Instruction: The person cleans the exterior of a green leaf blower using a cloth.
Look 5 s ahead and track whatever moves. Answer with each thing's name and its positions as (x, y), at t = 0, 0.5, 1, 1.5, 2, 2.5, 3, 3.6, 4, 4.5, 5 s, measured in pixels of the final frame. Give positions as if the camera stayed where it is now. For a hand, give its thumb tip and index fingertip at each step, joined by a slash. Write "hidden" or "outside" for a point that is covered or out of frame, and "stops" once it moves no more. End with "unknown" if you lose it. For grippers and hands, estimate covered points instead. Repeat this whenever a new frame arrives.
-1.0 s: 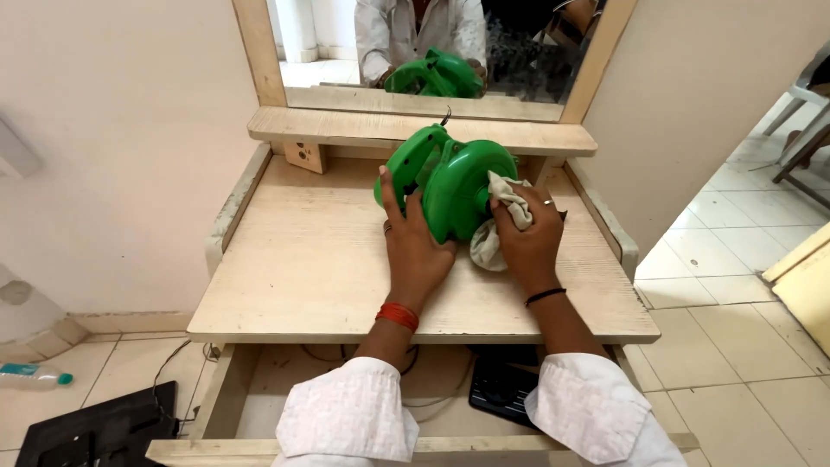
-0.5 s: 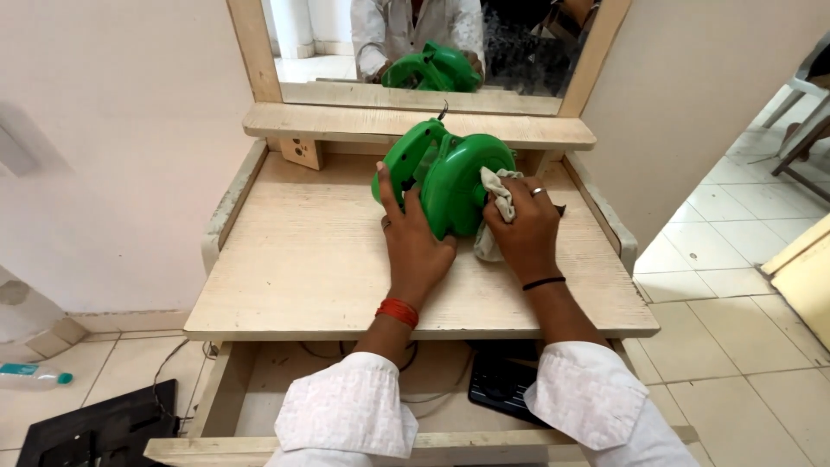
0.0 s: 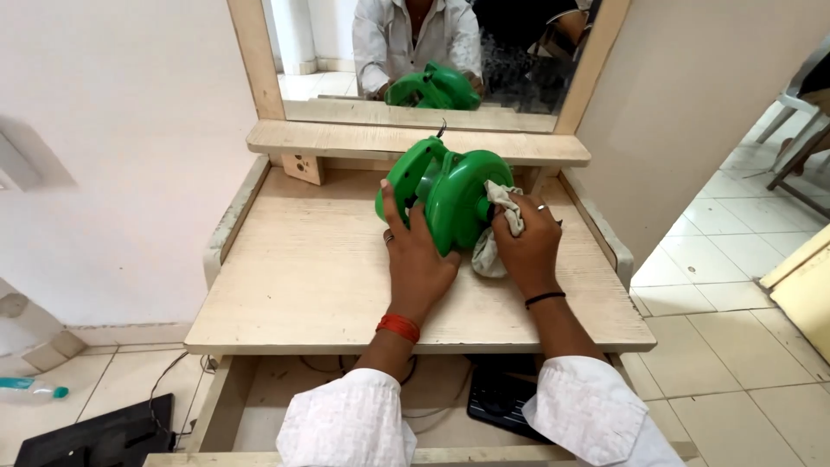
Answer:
green leaf blower: (449, 193) (450, 194) (447, 195) (442, 196) (449, 201) (444, 196) (440, 194) (430, 204) (439, 187) (435, 204) (434, 196)
off-white cloth: (495, 230) (496, 229) (504, 234) (516, 233) (496, 249) (477, 259) (460, 260) (455, 171) (461, 221) (469, 171) (449, 208)
left hand: (453, 250)/(421, 199) (454, 250)/(422, 198) (454, 251)/(421, 199) (424, 252)/(400, 195) (460, 255)/(430, 213) (464, 240)/(427, 202) (444, 229)/(432, 218) (464, 267)/(428, 215) (453, 258)/(440, 230) (463, 269)/(431, 211) (463, 261)/(432, 212)
right hand: (499, 210)/(503, 192) (497, 212)/(500, 195) (514, 209)/(508, 204) (536, 205)/(534, 193) (514, 218)/(523, 184) (481, 271)/(482, 236) (461, 288)/(469, 222) (468, 165)/(458, 127) (437, 248)/(413, 228) (481, 167)/(464, 148) (464, 220)/(442, 198)

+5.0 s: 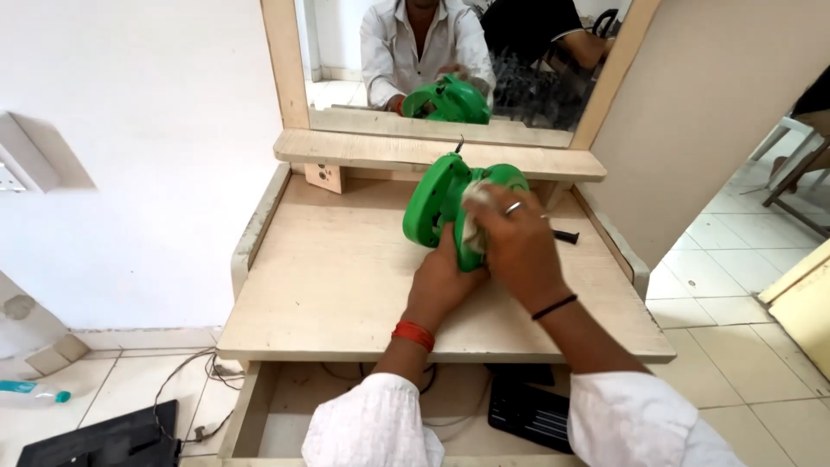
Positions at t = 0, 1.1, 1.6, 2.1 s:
green leaf blower: (456, 202) (471, 210) (469, 215) (462, 215)
off-white cloth: (475, 214) (521, 236) stops
left hand: (486, 266)/(453, 219) (503, 285)/(462, 225) (434, 222)/(428, 211) (471, 249)/(444, 219)
right hand: (490, 225)/(469, 204) (504, 237)/(532, 192) (497, 242)/(531, 195) (498, 240)/(518, 213)

